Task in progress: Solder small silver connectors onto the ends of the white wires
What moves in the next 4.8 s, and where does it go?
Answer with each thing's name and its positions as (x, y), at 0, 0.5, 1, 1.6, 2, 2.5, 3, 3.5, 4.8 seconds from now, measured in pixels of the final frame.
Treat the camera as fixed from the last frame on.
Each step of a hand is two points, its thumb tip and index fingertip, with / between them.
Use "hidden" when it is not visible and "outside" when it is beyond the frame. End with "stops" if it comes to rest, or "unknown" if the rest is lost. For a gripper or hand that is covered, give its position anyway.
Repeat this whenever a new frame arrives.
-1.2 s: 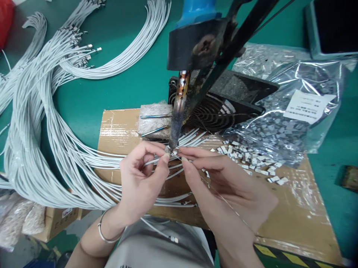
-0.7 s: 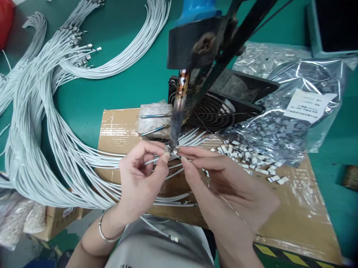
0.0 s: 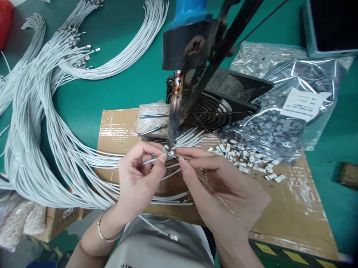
thin solder wire: (222, 199) (315, 194) (281, 222) (251, 210) (273, 217) (256, 225) (258, 234) (256, 228) (241, 231)
white cable: (148, 162) (166, 206) (180, 209) (180, 209) (180, 209) hidden hidden hidden hidden
white cable: hidden (173, 167) (179, 183) (180, 182) (177, 181) (168, 192) (170, 194) (171, 197) (164, 184)
small silver connector: (172, 152) (196, 203) (199, 207) (199, 207) (199, 207) hidden hidden hidden hidden
small silver connector: hidden hidden hidden (206, 165) (222, 163) (191, 184) (193, 192) (195, 201) (190, 187)
left hand: (167, 155)/(165, 160) (186, 199)/(191, 207) (157, 188)/(164, 194) (186, 186)/(174, 187) (187, 182)/(176, 184) (188, 185)/(184, 193) (195, 190)/(180, 196) (191, 196)/(181, 201) (181, 178)/(179, 183)
right hand: (181, 163)/(181, 168) outside/(281, 170) (226, 176)/(222, 176) (208, 167)/(207, 166) (221, 164)/(221, 165) (198, 184)/(192, 187) (198, 191)/(193, 199) (195, 201)/(198, 205) (195, 188)/(182, 185)

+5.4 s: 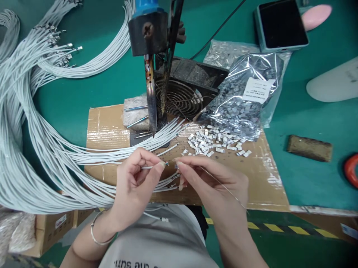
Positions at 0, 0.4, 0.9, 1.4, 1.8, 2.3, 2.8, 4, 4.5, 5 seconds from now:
thin solder wire: (220, 182) (222, 183) (220, 183) (218, 181) (213, 184) (203, 175) (197, 169) (197, 165) stops
white cable: (147, 167) (147, 167) (147, 167) (148, 168) (146, 166) (135, 152) (136, 149) stops
small silver connector: (176, 165) (175, 165) (174, 165) (171, 164) (171, 161) (156, 142) (157, 137) stops
left hand: (162, 160)/(160, 168) (161, 159)/(160, 168) (160, 159)/(159, 166) (162, 163)/(162, 168) (159, 159)/(161, 165) (151, 146)/(147, 149) (151, 143)/(148, 147) (152, 139)/(148, 143) stops
right hand: (179, 162)/(176, 164) (177, 163)/(175, 167) (176, 162)/(175, 164) (173, 160)/(170, 163) (180, 156)/(168, 157) (175, 151)/(177, 159) (171, 149)/(175, 156) (172, 144)/(174, 152) stops

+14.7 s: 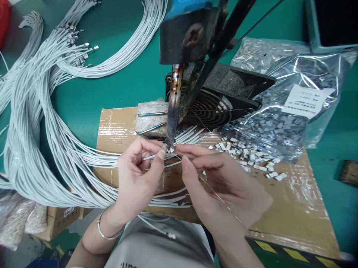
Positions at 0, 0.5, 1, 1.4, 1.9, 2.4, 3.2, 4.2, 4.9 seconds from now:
thin solder wire: (220, 199) (221, 200) (221, 199) (221, 201) (228, 201) (353, 209) (270, 222) (238, 223) (249, 233)
white cable: (147, 158) (147, 158) (148, 158) (148, 162) (151, 165) (167, 212) hidden hidden hidden
white cable: (169, 165) (169, 165) (169, 165) (169, 165) (169, 165) (169, 165) (153, 209) (165, 191) (162, 192)
small silver connector: (172, 149) (172, 149) (171, 150) (172, 153) (177, 156) (215, 250) hidden hidden hidden
small silver connector: hidden hidden hidden hidden hidden hidden (212, 172) (186, 192) (187, 198)
left hand: (167, 151)/(165, 157) (167, 150)/(164, 156) (166, 151)/(165, 157) (167, 154)/(165, 160) (168, 155)/(166, 164) (156, 183)/(161, 178) (181, 208)/(178, 218) (188, 187)/(172, 192) (183, 189)/(170, 197)
right hand: (186, 158)/(186, 170) (183, 161)/(184, 170) (181, 162)/(185, 170) (183, 164)/(187, 175) (190, 161)/(194, 175) outside/(298, 176) (216, 172)/(215, 175) (187, 189)/(179, 189) (185, 197)/(181, 205)

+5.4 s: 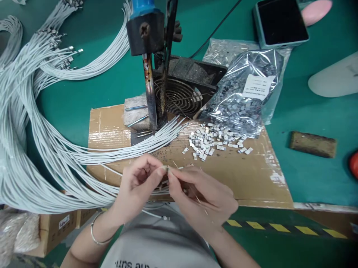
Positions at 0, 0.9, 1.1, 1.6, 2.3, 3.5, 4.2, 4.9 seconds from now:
thin solder wire: (197, 199) (220, 184) (221, 182) (222, 182) (197, 169) (198, 165) stops
white cable: (150, 173) (151, 166) (150, 165) (151, 167) (147, 160) (135, 143) stops
small silver connector: (169, 170) (177, 166) (179, 164) (174, 164) (172, 155) (158, 135) stops
left hand: (166, 165)/(163, 175) (167, 161)/(165, 166) (166, 162)/(165, 167) (166, 164)/(166, 168) (161, 156)/(161, 161) (154, 141)/(150, 141) (153, 137)/(150, 139) (152, 136)/(150, 140)
right hand: (171, 171)/(164, 175) (180, 164)/(176, 166) (180, 161)/(179, 164) (176, 159)/(174, 162) (195, 153)/(182, 146) (170, 144)/(173, 152) stops

